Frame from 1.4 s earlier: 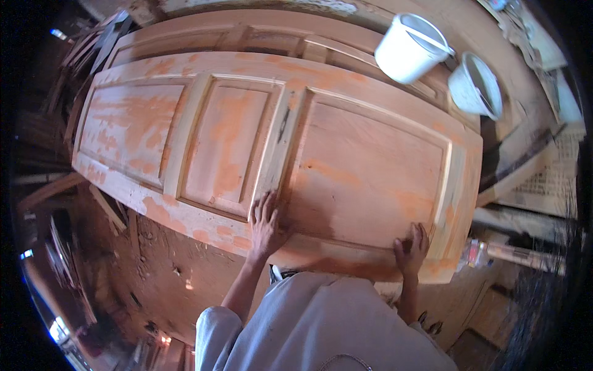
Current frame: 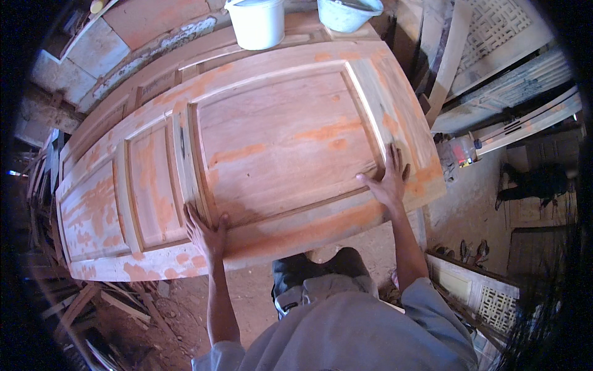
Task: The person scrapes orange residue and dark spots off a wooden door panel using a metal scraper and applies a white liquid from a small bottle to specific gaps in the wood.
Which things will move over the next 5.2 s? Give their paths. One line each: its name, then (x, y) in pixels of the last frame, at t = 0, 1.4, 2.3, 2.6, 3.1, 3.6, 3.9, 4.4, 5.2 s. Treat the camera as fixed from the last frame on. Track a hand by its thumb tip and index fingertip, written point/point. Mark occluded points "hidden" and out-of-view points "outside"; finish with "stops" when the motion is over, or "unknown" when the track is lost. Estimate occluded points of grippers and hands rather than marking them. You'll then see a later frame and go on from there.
left hand: (226, 214)/(187, 204) (208, 114)/(200, 111) (232, 224)/(199, 200) (233, 220)/(194, 199) (232, 224)/(192, 206) (197, 211)/(180, 203) (149, 162)/(142, 154) (150, 143)/(145, 139) (155, 213)/(135, 187)
right hand: (358, 178)/(392, 145) (323, 83)/(334, 73) (361, 183)/(367, 148) (357, 182)/(370, 144) (358, 181)/(370, 142) (251, 147)/(244, 141) (165, 137)/(172, 126) (162, 141)/(175, 118) (186, 217)/(182, 183)

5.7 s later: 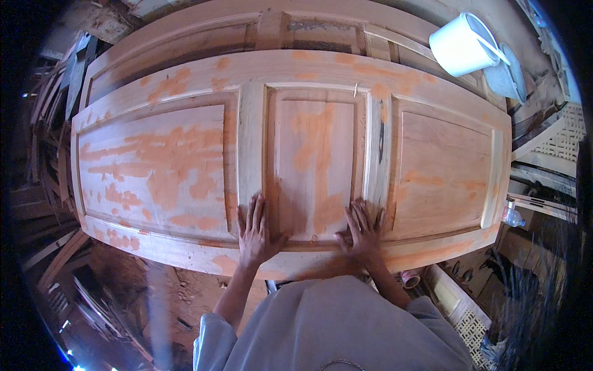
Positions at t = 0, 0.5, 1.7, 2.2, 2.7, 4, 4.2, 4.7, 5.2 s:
right hand: (338, 236)/(347, 209) (338, 238)/(348, 212) (334, 110)/(349, 100) (337, 110)/(350, 100) (337, 233)/(346, 211) (242, 98)/(253, 92) (233, 102)/(238, 92) (248, 104)/(255, 98) (233, 200)/(251, 177)

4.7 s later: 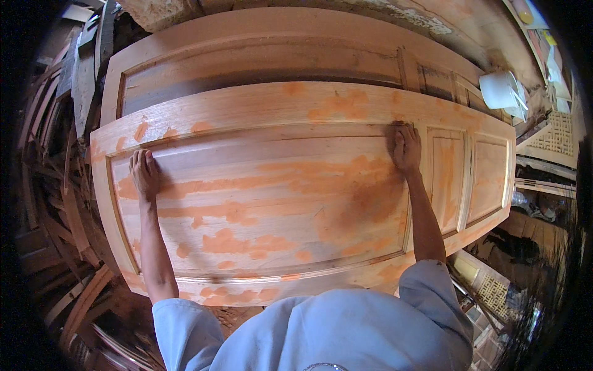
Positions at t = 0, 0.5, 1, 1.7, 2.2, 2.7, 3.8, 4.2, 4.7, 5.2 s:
left hand: (147, 153)/(149, 155) (180, 240)/(152, 226) (190, 265)/(155, 257) unknown
right hand: (399, 135)/(397, 128) (385, 217)/(408, 196) (376, 247)/(407, 225) (374, 247)/(411, 228) (394, 151)/(397, 143) (400, 130)/(400, 125) (414, 237)/(417, 230) (425, 237)/(435, 232) (436, 226)/(450, 210) (440, 225)/(447, 212)

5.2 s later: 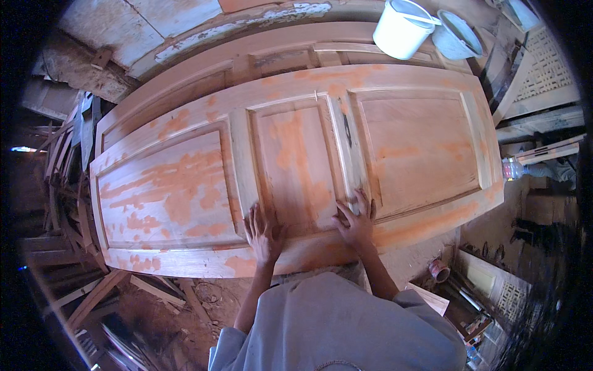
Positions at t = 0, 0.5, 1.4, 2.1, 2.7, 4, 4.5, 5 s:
left hand: (287, 227)/(272, 208) (285, 234)/(273, 216) (284, 228)/(274, 212) (287, 231)/(274, 223) (291, 228)/(271, 226) unknown
right hand: (334, 220)/(340, 202) (339, 223)/(343, 210) (417, 173)/(419, 166) (339, 128)/(336, 121) (299, 109)/(305, 101) (302, 109)/(306, 99) (295, 111)/(298, 101) (261, 115)/(268, 104)

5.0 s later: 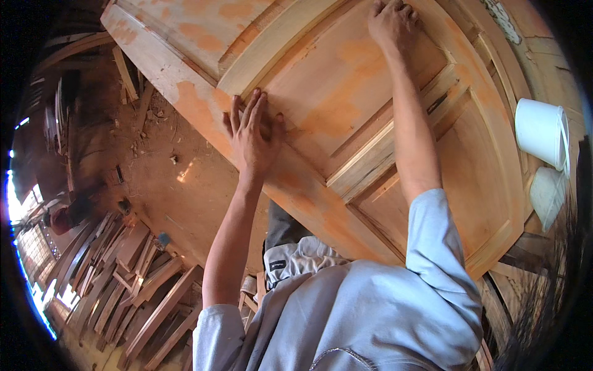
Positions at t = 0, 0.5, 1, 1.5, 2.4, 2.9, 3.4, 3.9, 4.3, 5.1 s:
right hand: (381, 1)/(396, 4) outside/(398, 4) (378, 1)/(396, 6) (409, 37)/(419, 29) (415, 38)/(424, 38) (379, 1)/(391, 5) (388, 15)/(385, 8) (365, 1)/outside outside (368, 0)/outside

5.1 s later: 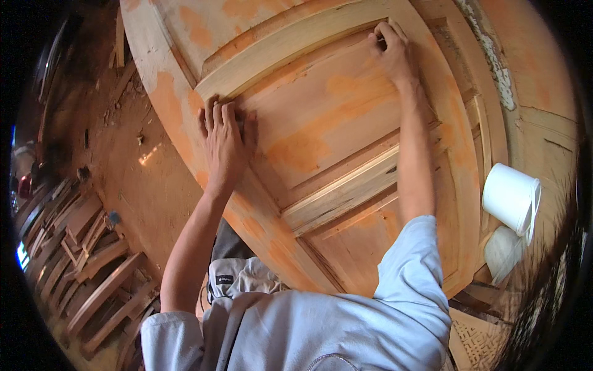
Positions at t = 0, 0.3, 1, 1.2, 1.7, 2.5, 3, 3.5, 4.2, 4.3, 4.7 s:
left hand: (250, 115)/(234, 108) (251, 117)/(235, 109) (249, 117)/(235, 108) (244, 116)/(236, 109) (247, 114)/(238, 109) (145, 85)/(150, 89) (158, 33)/(158, 33) (164, 32)/(161, 25) (168, 34)/(164, 27) (173, 37)/(168, 24) (164, 54)/(168, 42)
right hand: (373, 37)/(381, 38) (380, 45)/(399, 48) (396, 46)/(404, 51) (449, 62)/(450, 69) (417, 201)/(423, 190) (258, 134)/(271, 127) (267, 124)/(282, 114) (276, 120)/(289, 115) (346, 2)/(363, 3) outside/(364, 0) (210, 65)/(243, 50)

